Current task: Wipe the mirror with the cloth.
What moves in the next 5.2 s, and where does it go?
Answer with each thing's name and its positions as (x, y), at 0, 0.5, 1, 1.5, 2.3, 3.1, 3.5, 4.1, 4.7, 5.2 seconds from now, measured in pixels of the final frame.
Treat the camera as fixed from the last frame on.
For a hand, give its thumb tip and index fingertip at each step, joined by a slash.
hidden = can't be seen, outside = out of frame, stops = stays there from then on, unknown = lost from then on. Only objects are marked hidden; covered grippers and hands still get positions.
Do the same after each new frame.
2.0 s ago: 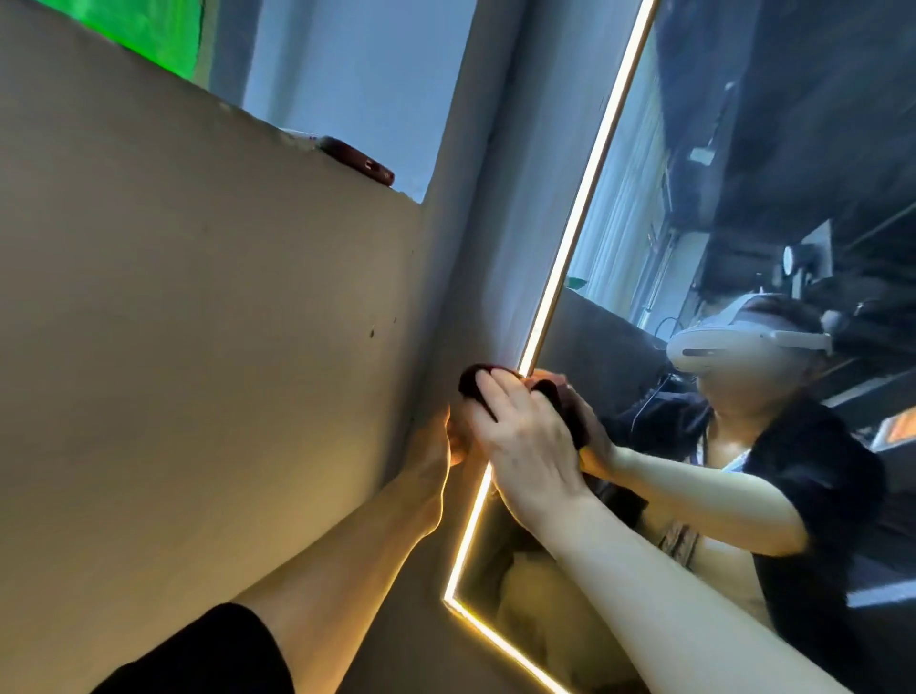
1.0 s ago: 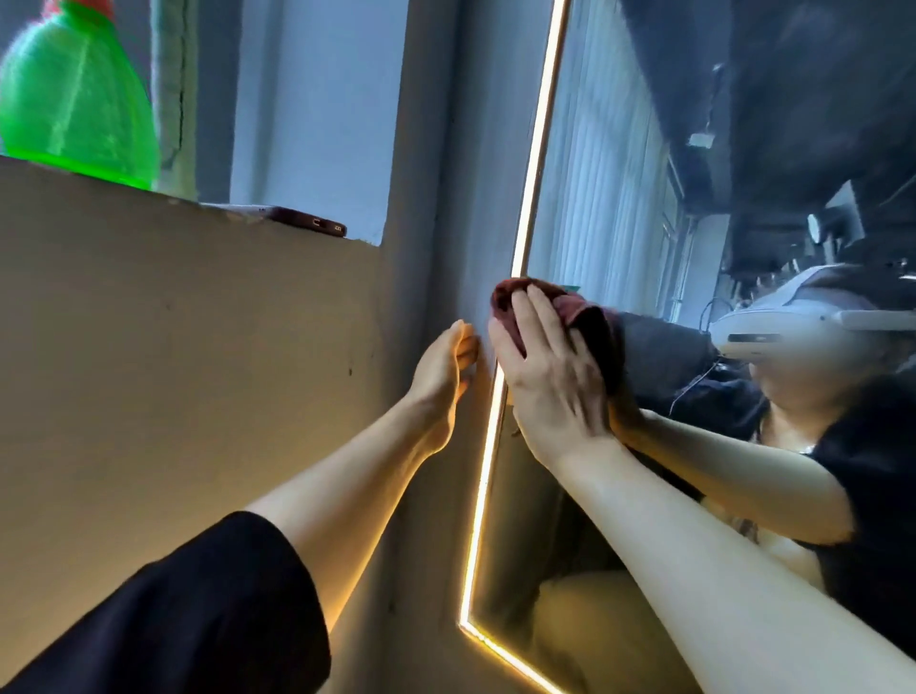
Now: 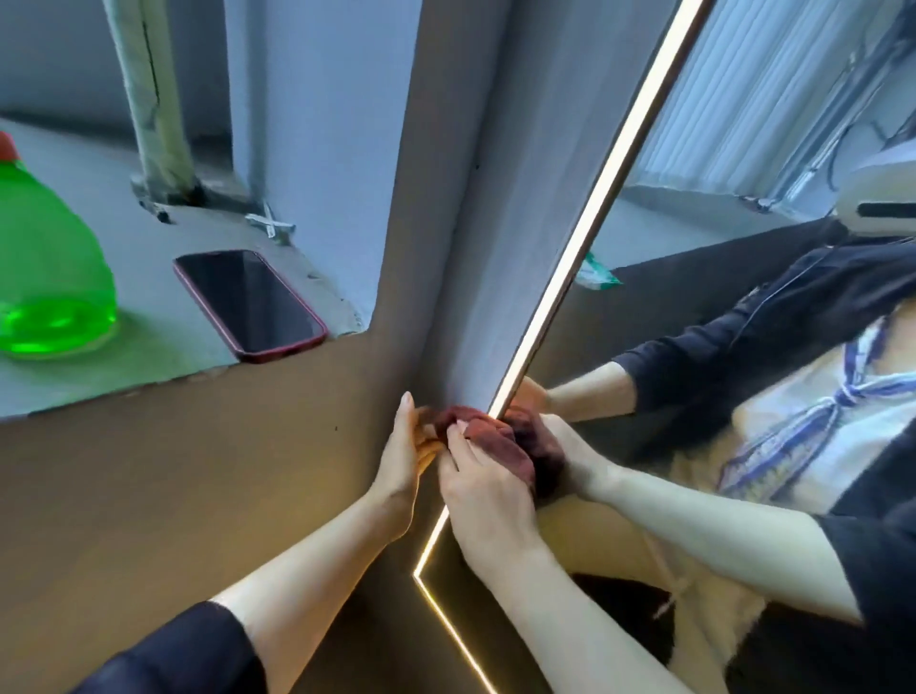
dark red cloth: (490, 442) (548, 316) (603, 287) (577, 243) (686, 6) outside outside outside hidden hidden
left hand: (412, 392)/(451, 410) (451, 274)/(494, 292) (491, 250)/(525, 273) (469, 229)/(497, 259) (575, 8)/(635, 46) outside/(625, 8) outside outside outside unknown
right hand: (459, 491)/(453, 451) (534, 373)/(520, 318) (573, 333)/(572, 274) (544, 281)/(525, 260) (677, 54)/(677, 3) outside outside outside outside unknown

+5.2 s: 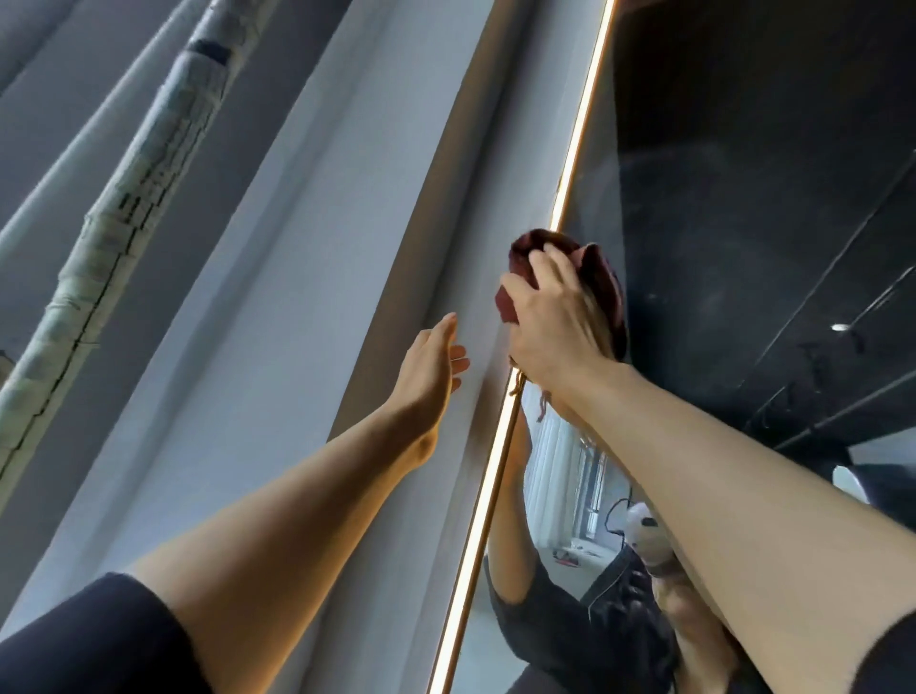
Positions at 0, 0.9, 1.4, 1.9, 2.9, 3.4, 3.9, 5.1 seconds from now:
dark red cloth: (550, 275) (543, 220) (476, 445) outside outside outside outside hidden
left hand: (452, 315)/(464, 334) (462, 298)/(483, 314) (360, 567)/(389, 579) outside outside outside unknown
right hand: (517, 311)/(509, 286) (524, 232)/(520, 220) (479, 459)/(464, 411) outside outside outside unknown

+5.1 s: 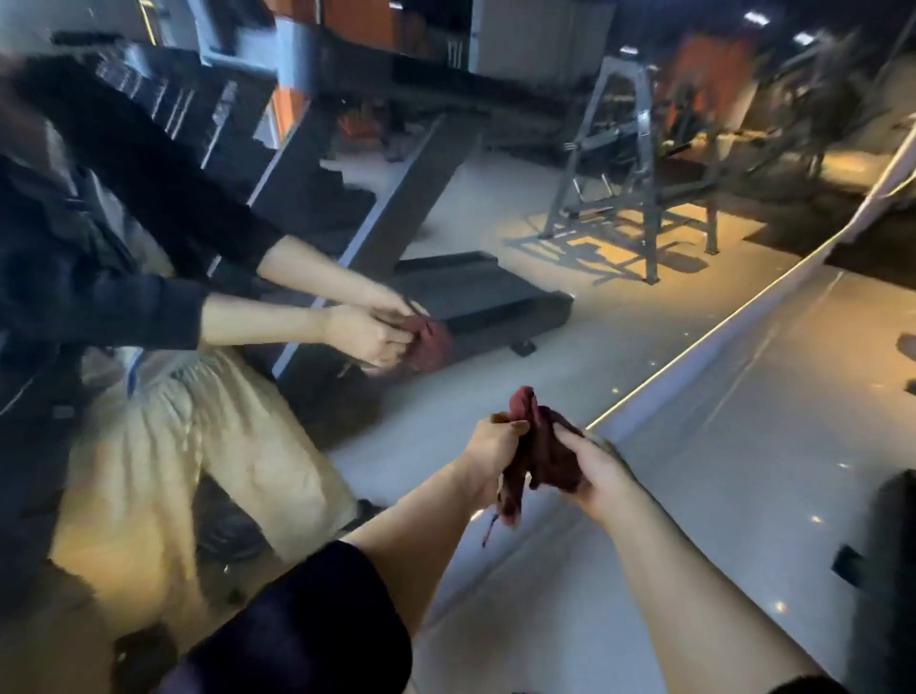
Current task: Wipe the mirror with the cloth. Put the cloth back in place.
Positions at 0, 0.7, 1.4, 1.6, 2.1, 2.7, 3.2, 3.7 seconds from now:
dark red cloth: (538, 449) (781, 302) (856, 258) (875, 262) outside outside outside outside
left hand: (520, 429)/(533, 430) (789, 281)/(798, 281) (851, 251)/(861, 234) (871, 237)/(869, 227) outside outside outside outside
right hand: (550, 432)/(537, 427) (801, 285)/(782, 297) (870, 252)/(864, 250) (894, 239)/(886, 248) outside outside outside outside

